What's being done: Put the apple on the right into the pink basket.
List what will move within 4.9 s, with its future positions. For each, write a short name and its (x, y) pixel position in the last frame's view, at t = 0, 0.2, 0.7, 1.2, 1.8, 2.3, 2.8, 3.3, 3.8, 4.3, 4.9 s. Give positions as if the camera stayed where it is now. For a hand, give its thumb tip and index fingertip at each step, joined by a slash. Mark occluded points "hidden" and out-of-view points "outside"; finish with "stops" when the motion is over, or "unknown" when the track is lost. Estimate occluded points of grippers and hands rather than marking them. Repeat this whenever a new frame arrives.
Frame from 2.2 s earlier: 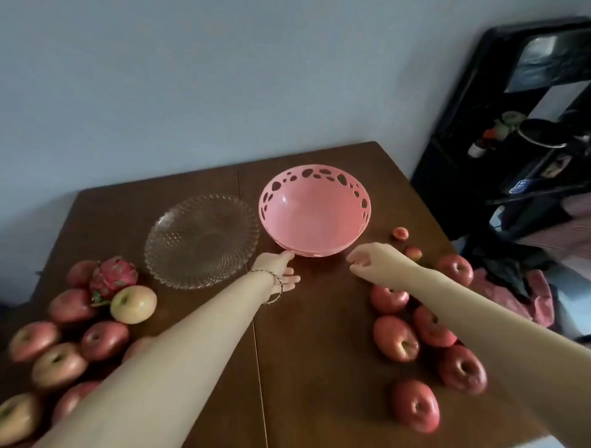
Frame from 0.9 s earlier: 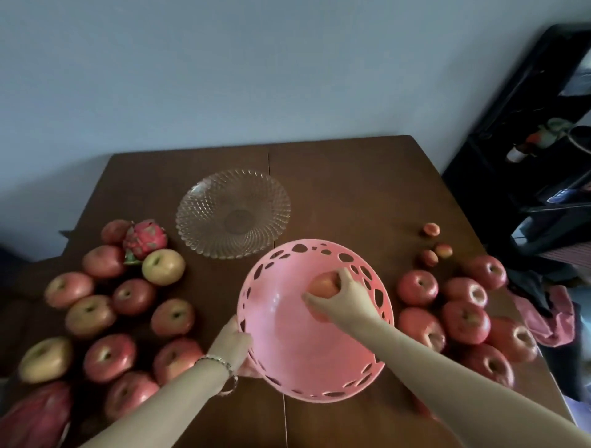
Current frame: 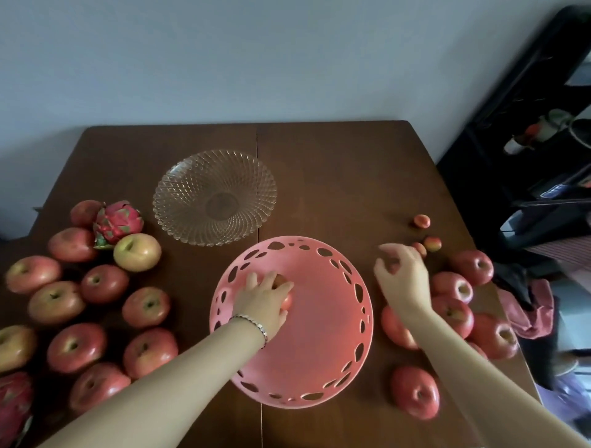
red apple: (401, 279) (401, 279) (335, 271) (314, 295) (318, 298) stops
red apple: (403, 326) (403, 326) (403, 326) (403, 326) (402, 321) (362, 320) (302, 346) (271, 339) (274, 343) (277, 334) (273, 334)
red apple: (452, 317) (452, 317) (452, 317) (452, 317) (452, 317) (452, 317) (391, 315) (409, 310) (345, 326) (316, 337) (313, 338)
left hand: (286, 304)/(295, 276) (285, 304)/(289, 271) (282, 310)/(285, 273) (278, 305)/(286, 269) (300, 311)/(304, 268) (390, 338)/(364, 291) (322, 354)/(305, 309) (286, 332)/(269, 309) (278, 337)/(265, 317) (276, 331)/(273, 305) (282, 357)/(274, 309)
right hand: (378, 261)/(380, 247) (381, 282)/(411, 260) (327, 300)/(330, 246) (307, 316)/(307, 261) (391, 346)/(384, 291) (347, 375)/(351, 288) (363, 319)/(389, 297) (403, 292)/(404, 282) (332, 314)/(332, 296) (300, 358)/(311, 316) (305, 348)/(320, 310)

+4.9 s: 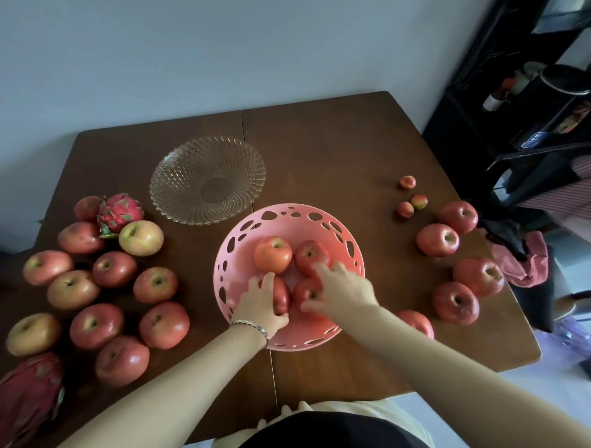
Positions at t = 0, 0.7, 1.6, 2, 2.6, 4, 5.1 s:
red apple: (414, 328) (383, 279) (310, 303) (289, 315) (291, 318) (292, 315) (275, 314)
dark red apple: (455, 302) (455, 302) (415, 283) (394, 274) (324, 303) (341, 272) (341, 272)
large red apple: (477, 276) (477, 276) (477, 276) (477, 276) (477, 276) (470, 278) (317, 305)
left hand: (285, 315)/(273, 274) (292, 298)/(285, 247) (320, 289)/(323, 272) (306, 332)/(306, 285) (312, 332)/(296, 291) (313, 328)/(308, 299) (293, 333)/(289, 295)
right hand: (304, 301)/(315, 268) (355, 273)/(368, 255) (447, 313)/(429, 284) (376, 293)/(387, 250) (318, 336)/(307, 272) (456, 293)/(462, 263) (309, 331)/(312, 268)

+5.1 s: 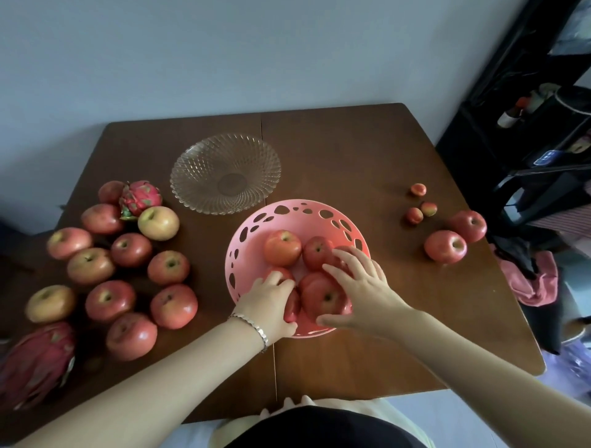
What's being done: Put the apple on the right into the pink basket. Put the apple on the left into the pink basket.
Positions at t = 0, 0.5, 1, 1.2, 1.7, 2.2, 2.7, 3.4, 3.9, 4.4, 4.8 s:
pinkish red apple: (445, 246) (445, 246) (442, 244) (440, 247) (399, 218) (335, 217) (283, 235) (298, 218) (296, 219) (302, 219) (306, 218)
red apple: (466, 226) (466, 226) (466, 226) (466, 226) (451, 224) (435, 221) (334, 227) (330, 229) (327, 230) (300, 222) (338, 227)
left hand: (298, 320)/(296, 285) (306, 306)/(295, 265) (358, 248)/(362, 230) (387, 228)/(393, 215) (407, 216)/(409, 202) (349, 217)/(342, 200) (293, 224)/(281, 217) (304, 205)/(291, 198) (301, 206)/(288, 203) (266, 216)/(264, 213) (132, 275)/(141, 272)
right hand: (314, 318)/(320, 260) (335, 276)/(340, 251) (444, 257)/(441, 223) (437, 257)/(436, 224) (439, 229)/(437, 180) (418, 233)/(427, 203) (315, 233)/(335, 208) (312, 231)/(324, 210) (312, 230)/(324, 207) (282, 226)/(281, 208) (180, 319)/(168, 281)

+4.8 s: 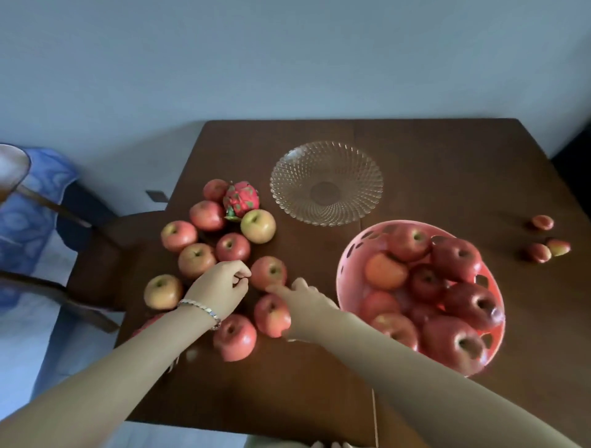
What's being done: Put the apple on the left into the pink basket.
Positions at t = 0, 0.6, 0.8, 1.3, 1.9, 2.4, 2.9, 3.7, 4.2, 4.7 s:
red apple: (273, 315) (299, 285) (360, 249) (366, 248) (368, 251) (368, 250) (367, 252) (369, 247) stops
red-green apple: (268, 273) (268, 273) (270, 273) (348, 279) (362, 291) (362, 293) (355, 291) stops
pinkish red apple: (235, 337) (235, 337) (235, 337) (235, 337) (235, 337) (235, 337) (235, 337) (250, 317) (381, 271) (414, 273)
bright red apple: (211, 297) (211, 297) (211, 297) (211, 297) (211, 297) (211, 297) (211, 297) (216, 295) (312, 273) (375, 286)
left hand: (243, 280)/(250, 277) (272, 292)/(282, 261) (281, 292)/(281, 257) (363, 305)/(353, 254) (379, 305)/(356, 264) (367, 311)/(364, 270) (334, 293)/(336, 259) (231, 315)/(225, 276) (337, 298)/(313, 250) (401, 318)/(377, 253)
right hand: (285, 332)/(271, 290) (284, 311)/(288, 253) (342, 273)/(353, 218) (355, 272)/(362, 222) (381, 274)/(365, 220) (370, 273)/(366, 223) (371, 265)/(353, 220) (230, 342)/(249, 300) (355, 291)/(384, 246) (399, 297)/(410, 245)

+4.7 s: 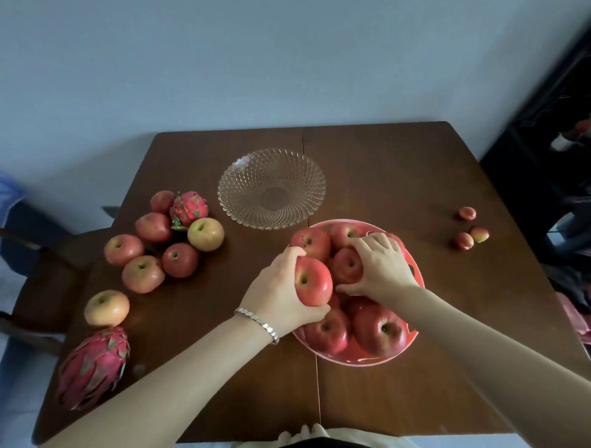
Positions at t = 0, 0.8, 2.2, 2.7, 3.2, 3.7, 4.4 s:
bright red apple: (309, 281) (347, 288) hidden hidden hidden hidden hidden
small orange-red fruit: (466, 213) (466, 213) (466, 213) (466, 213) (460, 215) (415, 227) (362, 285)
small red-yellow fruit: (478, 235) (478, 235) (478, 235) (485, 227) (493, 220) (450, 225) (391, 273)
small red fruit: (464, 241) (464, 241) (464, 241) (486, 228) (497, 229) (464, 249) (374, 295)
left hand: (330, 308)/(309, 250) (366, 318)/(352, 263) (427, 219)/(425, 213) (461, 203)/(477, 197) (462, 221)/(452, 212) (418, 244)/(420, 223) (361, 301)/(366, 285)
right hand: (336, 289)/(345, 240) (374, 294)/(357, 252) (451, 246)/(453, 229) (469, 236)/(475, 224) (487, 210)/(489, 219) (445, 221)/(439, 217) (387, 280)/(382, 255)

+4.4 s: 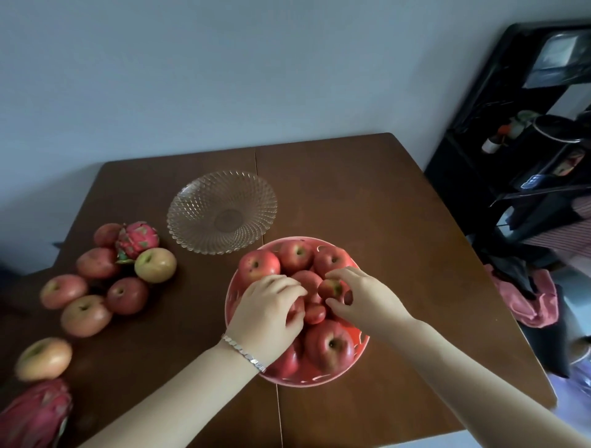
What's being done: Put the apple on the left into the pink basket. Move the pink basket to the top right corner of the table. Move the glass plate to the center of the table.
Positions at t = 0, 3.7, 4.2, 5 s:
clear glass plate: (222, 212) hidden hidden (260, 336)
small orange-red fruit: (295, 307) (326, 150) (326, 150) hidden
small red-yellow fruit: (331, 289) (356, 169) stops
right hand: (327, 296)/(323, 272) (334, 202)/(328, 203) (304, 280)/(298, 282) (184, 341)/(181, 340)

